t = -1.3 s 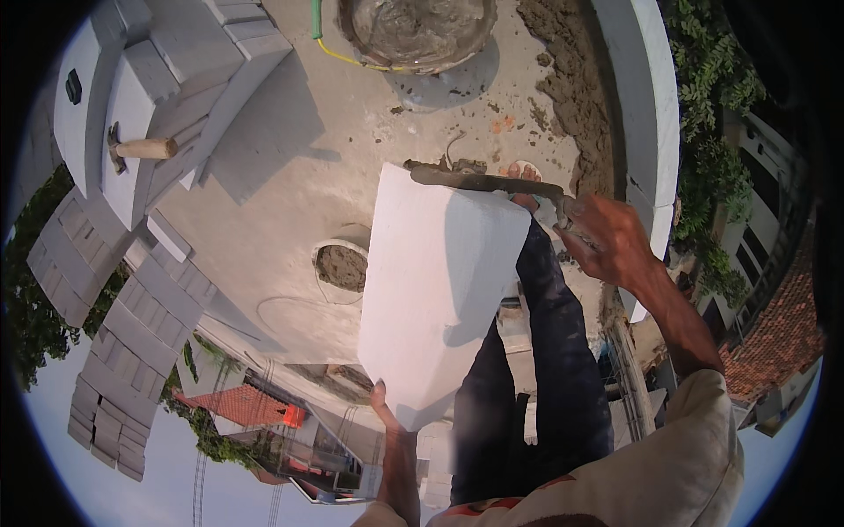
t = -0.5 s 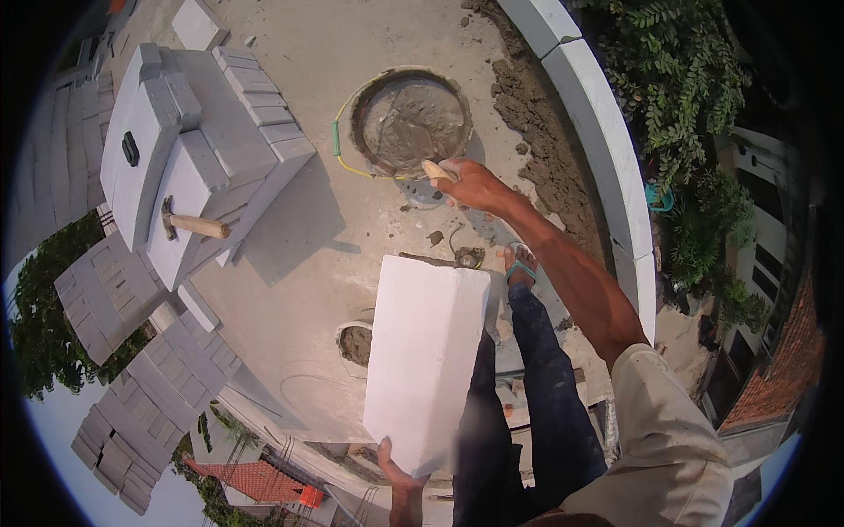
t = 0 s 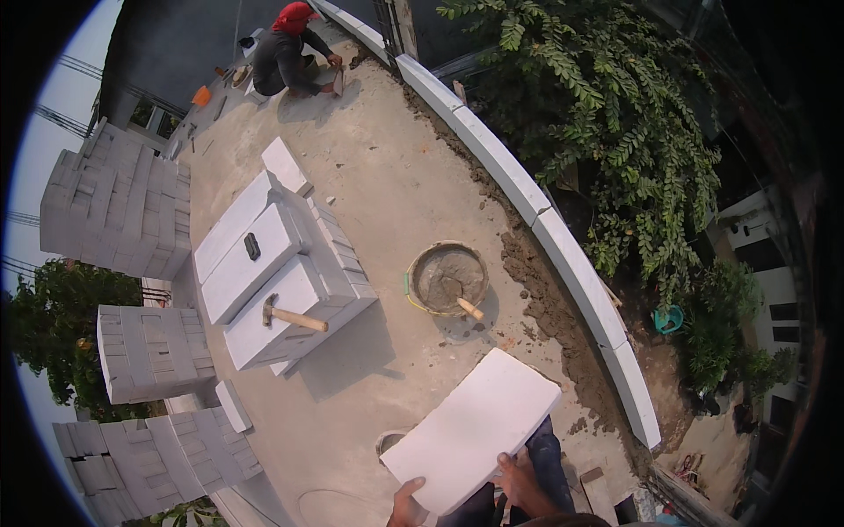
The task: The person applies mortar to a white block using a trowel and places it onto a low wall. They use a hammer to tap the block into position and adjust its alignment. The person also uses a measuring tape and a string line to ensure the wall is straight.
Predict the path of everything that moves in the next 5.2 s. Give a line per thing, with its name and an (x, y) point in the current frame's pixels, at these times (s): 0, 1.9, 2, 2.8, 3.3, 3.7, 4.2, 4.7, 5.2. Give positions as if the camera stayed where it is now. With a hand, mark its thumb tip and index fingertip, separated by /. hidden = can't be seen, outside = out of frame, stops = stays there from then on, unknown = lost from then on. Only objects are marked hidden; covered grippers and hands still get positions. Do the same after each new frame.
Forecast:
white concrete block: (472, 428) outside (630, 524) (667, 489) (669, 484) (649, 484) (637, 482) (641, 472) (645, 468)
left hand: (422, 473)/(430, 456) (604, 483)/(615, 469) (612, 467)/(621, 455) (669, 493)/(679, 475) (658, 491)/(671, 486) (661, 488)/(668, 482) (650, 463)/(648, 458) (654, 470)/(652, 466) (654, 470)/(658, 461)
right hand: (504, 451)/(510, 437) outside outside/(637, 525) (657, 502)/(675, 485) (659, 504)/(679, 488) (646, 506)/(663, 494) (631, 498)/(642, 485) (638, 487)/(648, 474) (643, 485)/(657, 472)

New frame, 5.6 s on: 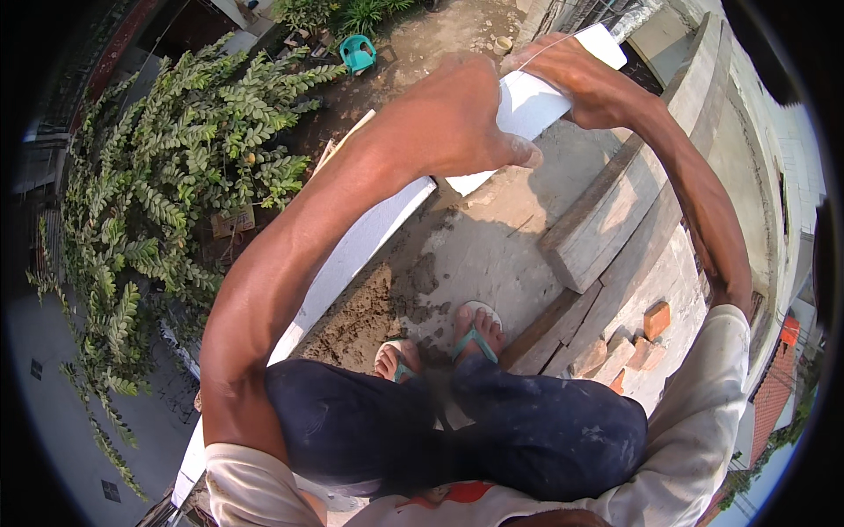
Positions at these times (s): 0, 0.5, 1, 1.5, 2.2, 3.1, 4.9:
white concrete block: (525, 108) (529, 96) (521, 86) (509, 86) (519, 84) (498, 101) (504, 93)
left hand: (521, 158)/(478, 103) (487, 160)/(466, 97) (480, 151)/(466, 72) (470, 144)/(454, 68) (481, 140)/(487, 64) (486, 113)/(505, 50) (443, 442)/(460, 466)
right hand: (565, 106)/(513, 69) (553, 112)/(576, 54) (548, 97)/(583, 68) (542, 91)/(572, 57) (541, 96)/(572, 72) (555, 410)/(564, 407) unknown

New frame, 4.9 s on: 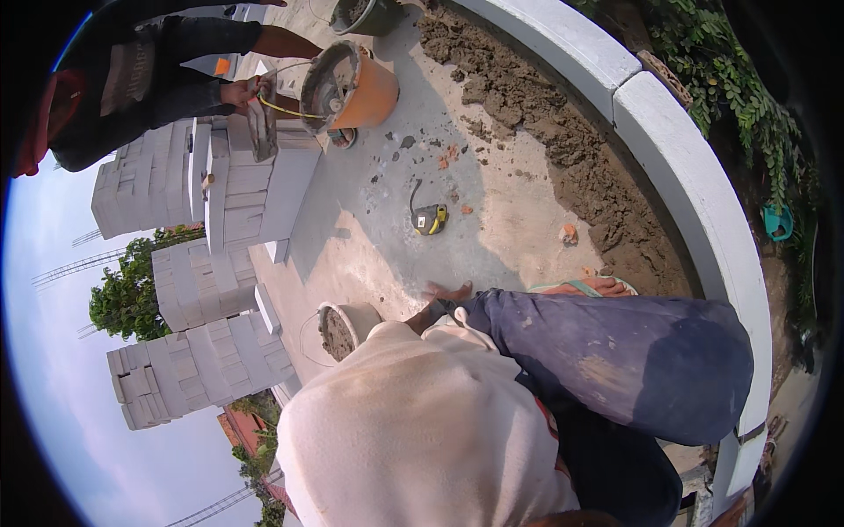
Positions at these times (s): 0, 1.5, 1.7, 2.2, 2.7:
left hand: (466, 280)/(424, 284) (745, 459)/(764, 464) (746, 456)/(766, 463) (750, 444)/(765, 465) (755, 438)/(769, 455)

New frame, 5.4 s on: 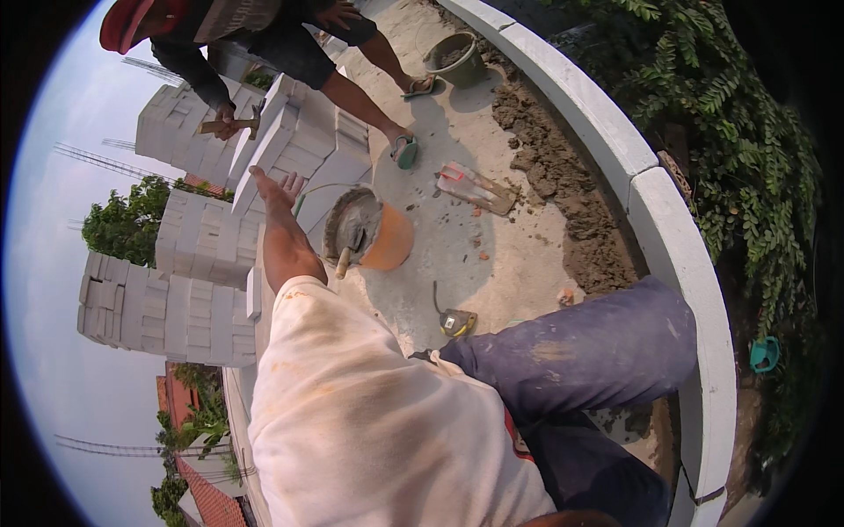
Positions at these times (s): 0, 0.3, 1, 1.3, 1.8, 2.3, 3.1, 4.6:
white concrete block: (699, 511) (699, 511) (699, 511) (699, 511) outside outside stops
claw hammer with wooden handle: (232, 125) (226, 128) (753, 323) (696, 520) outside outside outside outside
left hand: (260, 160)/(268, 177) (260, 90)/(247, 105) (756, 305)/(770, 301) (698, 504)/(699, 512) unknown

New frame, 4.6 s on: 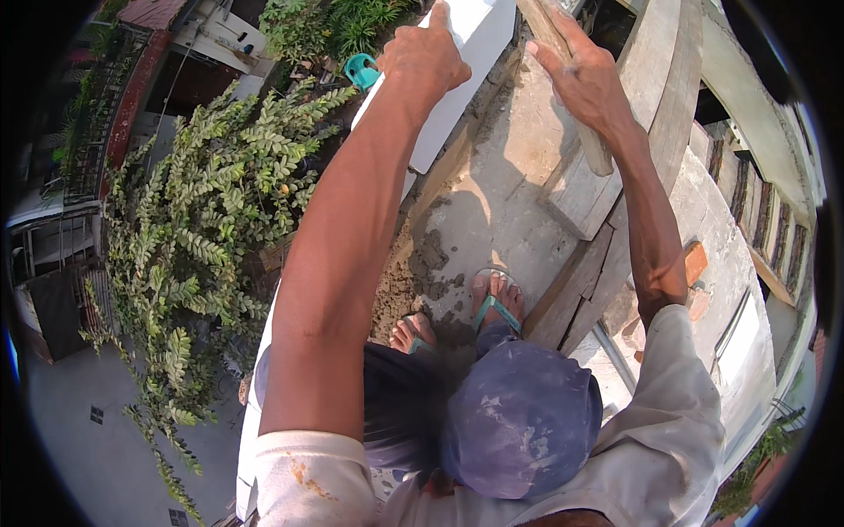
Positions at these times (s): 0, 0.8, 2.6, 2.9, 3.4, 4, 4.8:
claw hammer with wooden handle: (561, 63) (475, 202) (528, 50) (542, 50) (531, 51) (541, 32) (528, 35)
left hand: (454, 66)/(439, 18) (436, 82)/(423, 74) (433, 87)/(419, 22) (438, 89)/(421, 24) (432, 94)/(416, 30) (435, 104)/(423, 37) (434, 104)/(417, 36)
right hand: (532, 52)/(549, 8) (467, 187)/(482, 162) (518, 53)/(516, 13) (520, 46)/(523, 5) (509, 53)/(506, 14) (514, 23)/outside (516, 38)/(514, 2)

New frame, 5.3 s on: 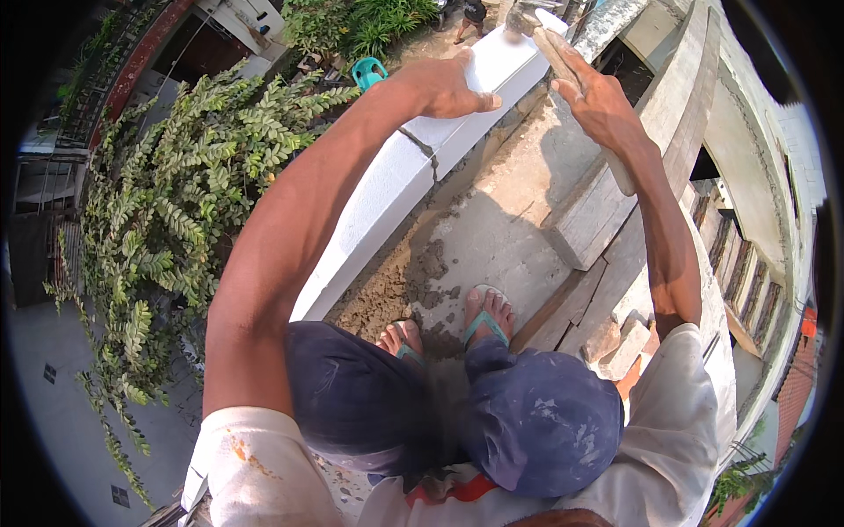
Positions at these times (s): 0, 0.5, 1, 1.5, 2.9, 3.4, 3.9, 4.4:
claw hammer with wooden handle: (572, 86) (567, 97) (548, 115) (555, 107) (539, 106) (538, 121) (617, 45) (589, 65)
left hand: (483, 102)/(459, 50) (435, 109)/(403, 129) (436, 114)/(402, 131) (434, 115)/(410, 128) (431, 120)/(409, 128) (433, 120)/(412, 128) (485, 72)/(456, 88) (485, 72)/(453, 89)
right hand: (561, 82)/(560, 49) (550, 110)/(552, 65) (548, 132)/(537, 93) (550, 124)/(544, 79) (543, 135)/(537, 100) (538, 144)/(523, 89) (599, 43)/(613, 7) (577, 69)/(579, 44)

